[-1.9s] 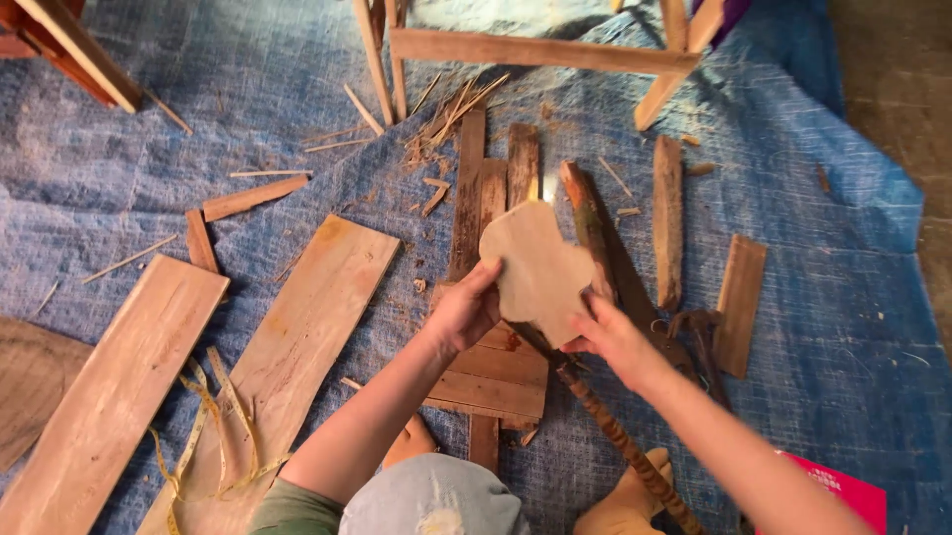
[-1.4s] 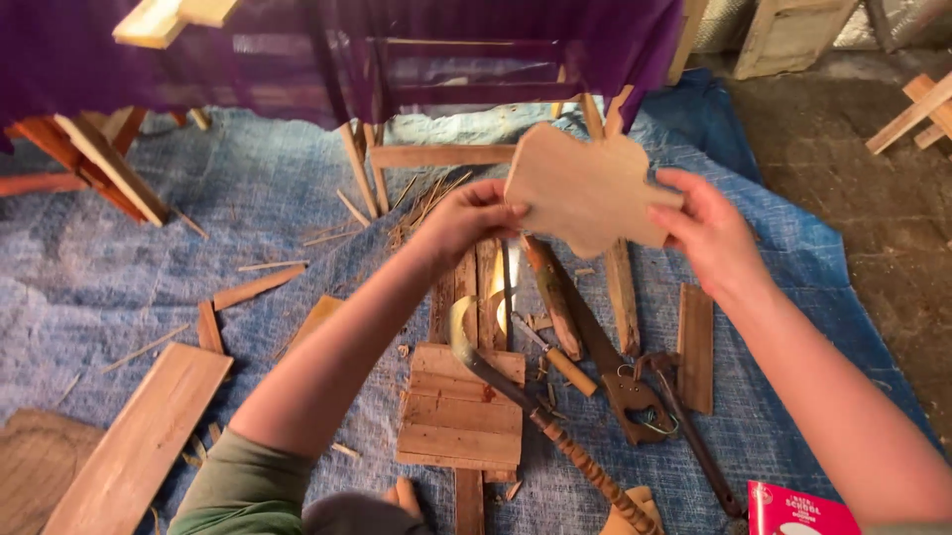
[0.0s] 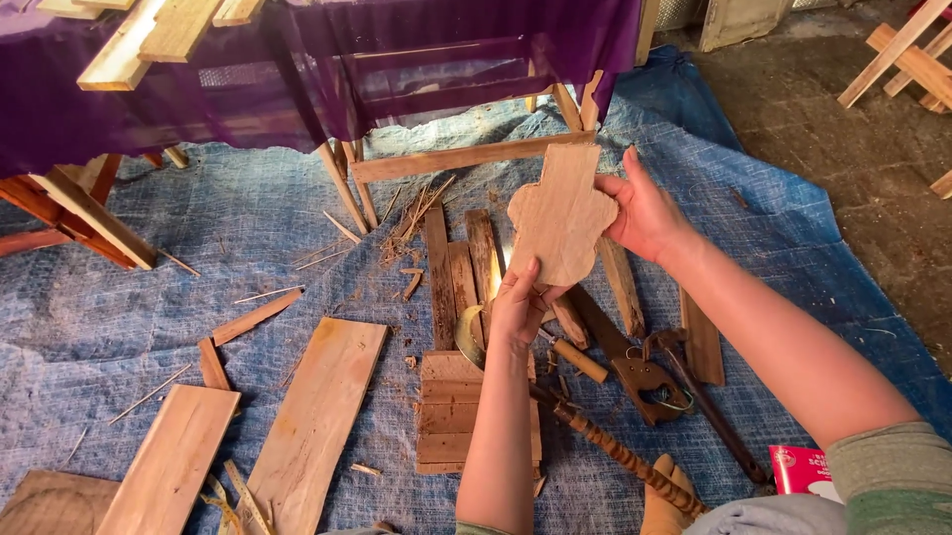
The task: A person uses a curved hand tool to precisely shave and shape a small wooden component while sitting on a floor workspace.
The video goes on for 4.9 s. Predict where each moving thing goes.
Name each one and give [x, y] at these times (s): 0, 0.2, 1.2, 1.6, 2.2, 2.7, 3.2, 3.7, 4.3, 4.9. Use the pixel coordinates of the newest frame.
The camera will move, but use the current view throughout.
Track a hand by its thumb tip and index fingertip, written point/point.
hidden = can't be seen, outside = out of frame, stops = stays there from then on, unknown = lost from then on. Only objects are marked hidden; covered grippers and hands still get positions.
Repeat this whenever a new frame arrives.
flower-shaped wooden cutout: [562, 215] [563, 217] [566, 251] [572, 261] [566, 263] [554, 262] [539, 259] [534, 257] [538, 269] [532, 270]
left hand: [532, 262]/[535, 253] [534, 264]/[537, 254] [523, 240]/[526, 229] [538, 248]/[536, 234] [531, 245]/[514, 231] [505, 244]/[512, 239] [487, 242]/[492, 230] [443, 254]/[483, 231] [507, 261]/[488, 239] [474, 256]/[485, 246]
right hand: [638, 147]/[578, 176] [635, 150]/[576, 179] [580, 227]/[574, 218] [584, 210]/[573, 216] [585, 234]/[574, 223] [592, 202]/[580, 233] [578, 249]/[578, 250] [577, 249]/[576, 245] [576, 255]/[585, 263] [572, 263]/[568, 262]

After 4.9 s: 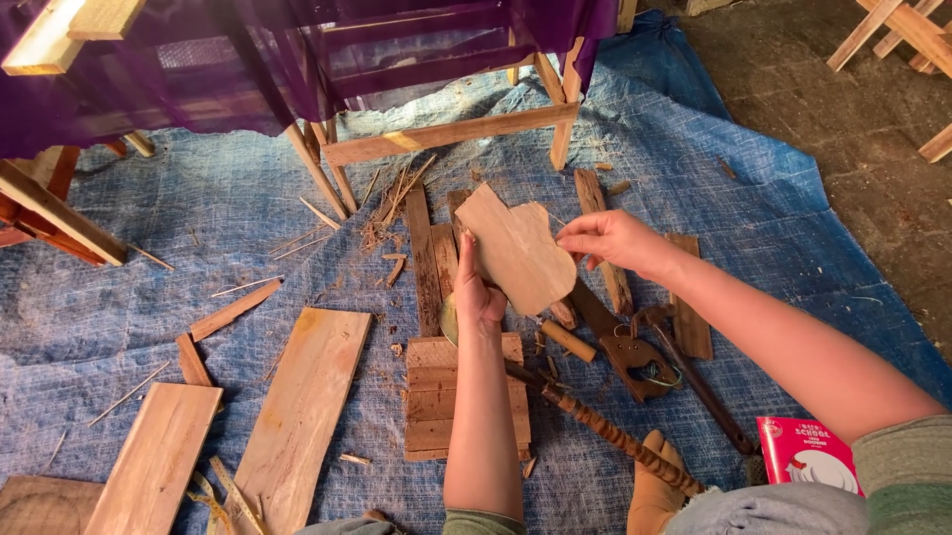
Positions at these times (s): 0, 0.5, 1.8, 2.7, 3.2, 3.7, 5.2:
flower-shaped wooden cutout: [521, 251] [533, 243] [525, 230] [547, 231] [504, 286] [452, 324] [453, 328]
curved sickle with wrapped handle: [537, 382] [537, 382] [537, 382] [537, 382] [537, 382] [558, 359] [564, 352]
left hand: [461, 239]/[472, 228] [458, 244]/[493, 231] [529, 259]/[525, 257] [581, 280]/[581, 300] [501, 301]/[497, 281] [448, 330]/[446, 317] [474, 307]/[460, 338]
right hand: [562, 243]/[558, 241] [575, 234]/[574, 233] [567, 271]/[570, 272] [587, 234]/[595, 245] [586, 316]/[580, 310] [598, 401]/[591, 411] [597, 402]/[594, 407]

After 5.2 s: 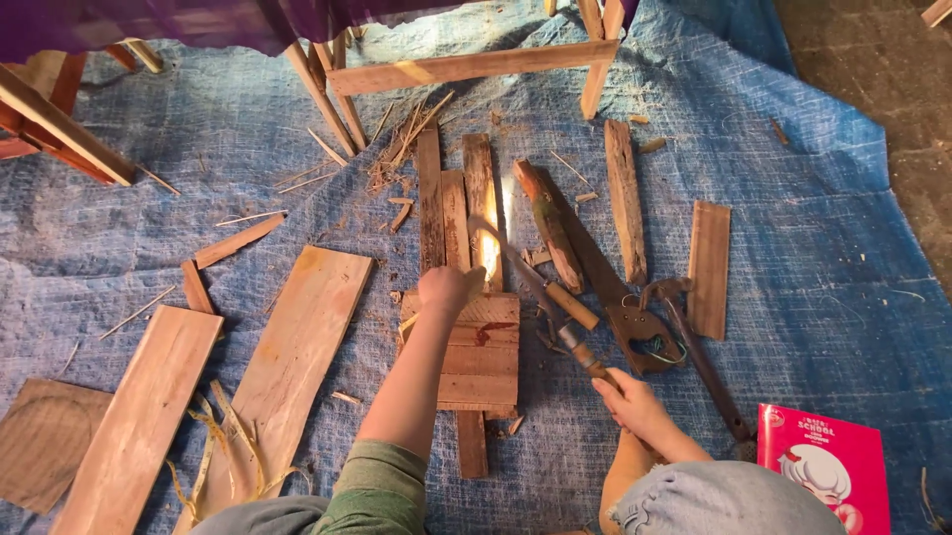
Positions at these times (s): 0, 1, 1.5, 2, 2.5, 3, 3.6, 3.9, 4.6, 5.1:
flower-shaped wooden cutout: [454, 291] [436, 290] [419, 300] [417, 294] [422, 321] [433, 297] [426, 297] stops
curved sickle with wrapped handle: [568, 337] [880, 358] [535, 382] [511, 375] [509, 382] [508, 382] [498, 383] [492, 384] [488, 377] [497, 375]
left hand: [478, 270]/[460, 302] [439, 296]/[426, 296] [439, 283]/[420, 308] [419, 305]/[426, 289] [425, 337]/[423, 283] [432, 302]/[437, 295] [429, 304]/[432, 297] [422, 306]/[430, 291] [432, 311]/[433, 298] [423, 303]/[430, 292]
right hand: [598, 386]/[594, 389] [847, 413]/[814, 389] [533, 398]/[532, 374] [505, 389]/[502, 384] [505, 394]/[503, 383] [501, 396]/[502, 389] [495, 400]/[498, 399] [491, 400]/[495, 397] [490, 392]/[493, 385] [495, 391]/[498, 381]

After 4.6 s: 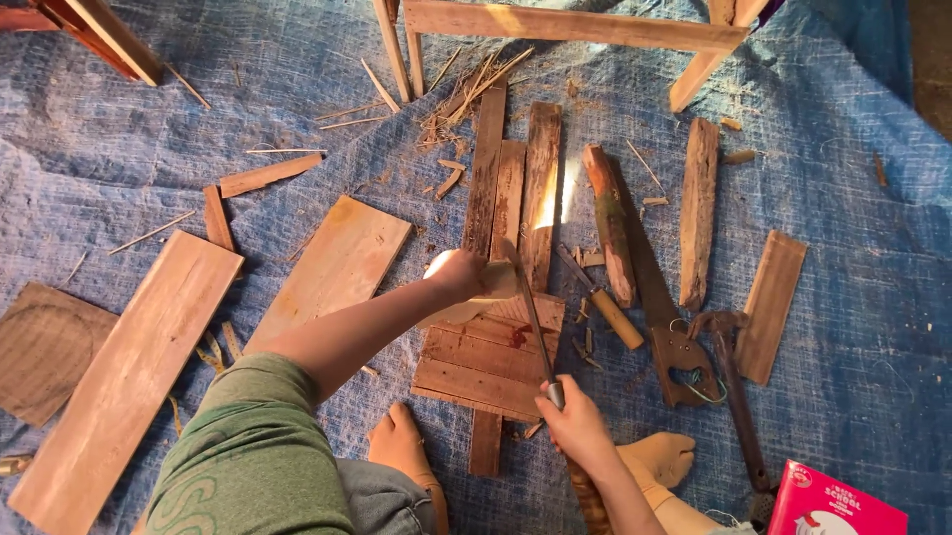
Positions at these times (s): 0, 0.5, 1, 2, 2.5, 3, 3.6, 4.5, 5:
curved sickle with wrapped handle: [555, 392] [569, 395] [563, 394] [565, 397] [570, 394] [559, 392] [567, 396] [558, 389] [578, 391]
left hand: [485, 293]/[488, 278] [480, 285]/[488, 273] [478, 285]/[484, 274] [477, 282]/[482, 269] [478, 278]/[482, 266] [478, 280]/[492, 262] [486, 300]/[480, 298] stops
right hand: [545, 401]/[547, 392] [552, 403]/[554, 390] [546, 403]/[550, 390] [551, 406]/[550, 388] [553, 404]/[552, 382] [546, 404]/[545, 389] [553, 406]/[558, 378] stops

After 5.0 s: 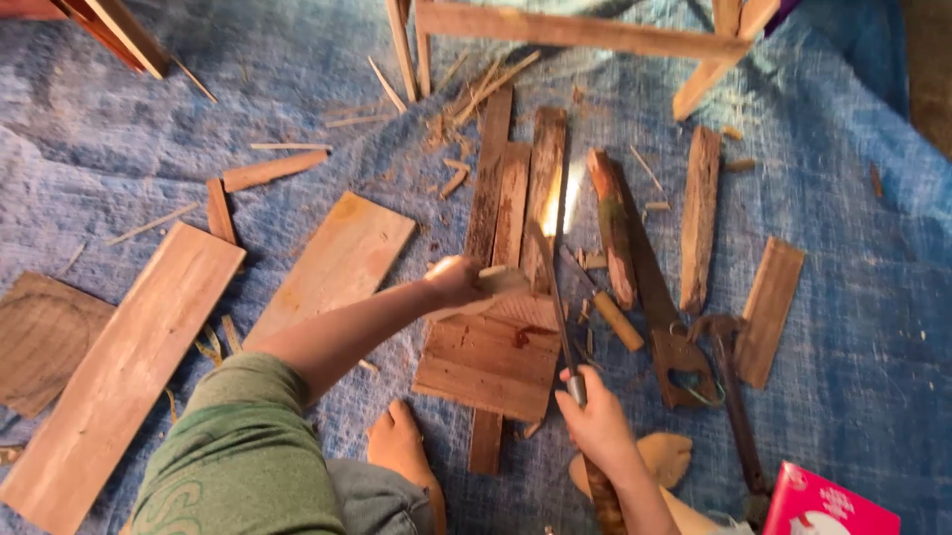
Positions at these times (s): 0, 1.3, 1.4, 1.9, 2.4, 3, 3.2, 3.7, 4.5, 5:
flower-shaped wooden cutout: [485, 288] [525, 297] [529, 300] [564, 302] [550, 285] [567, 254] [569, 258] [561, 259] [576, 256] [575, 259]
curved sickle with wrapped handle: [576, 386] [552, 399] stops
left hand: [482, 294]/[478, 292] [525, 294]/[530, 293] [529, 293]/[534, 294] [539, 283]/[535, 280] [505, 260]/[508, 251] [502, 203]/[518, 200] [496, 199]/[522, 210] [502, 230]/[522, 205] [517, 244]/[527, 243] [515, 253]/[519, 254]
right hand: [560, 399]/[561, 380] [561, 383]/[571, 362] [592, 347]/[601, 321] [637, 276]/[624, 277] [617, 300]/[593, 289] [602, 315]/[589, 303] [605, 319]/[590, 313] [587, 326]/[577, 315] [588, 330]/[581, 325] [582, 333]/[577, 318]

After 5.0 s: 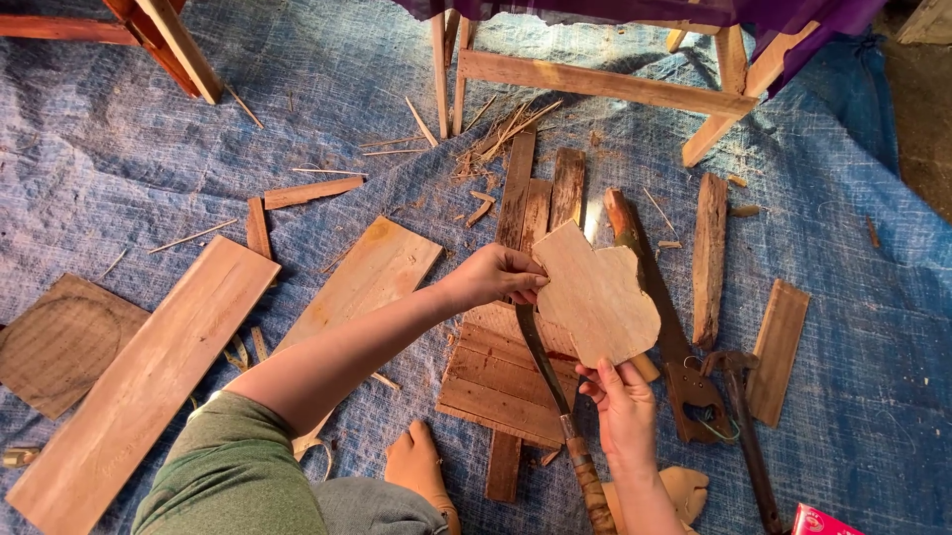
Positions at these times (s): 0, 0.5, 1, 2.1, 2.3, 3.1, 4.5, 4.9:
flower-shaped wooden cutout: [597, 294] [593, 296] [602, 295] [507, 323] [497, 325] [503, 328] stops
curved sickle with wrapped handle: [568, 424] [568, 424] [568, 424] [583, 401] [569, 406] [562, 409] [555, 400] [553, 401]
left hand: [543, 286]/[545, 287] [539, 284]/[540, 283] [567, 313]/[566, 301] [510, 317]/[505, 321] [499, 321]/[506, 314] [487, 336]/[485, 332] [495, 341]/[485, 336] [494, 342]/[485, 338]
right hand: [602, 366]/[596, 352] [594, 369]/[588, 363] [599, 369]/[593, 356] [565, 402]/[558, 393] [550, 407]/[544, 400] [544, 410]/[541, 405] [538, 403]/[533, 403] [539, 402]/[534, 400]

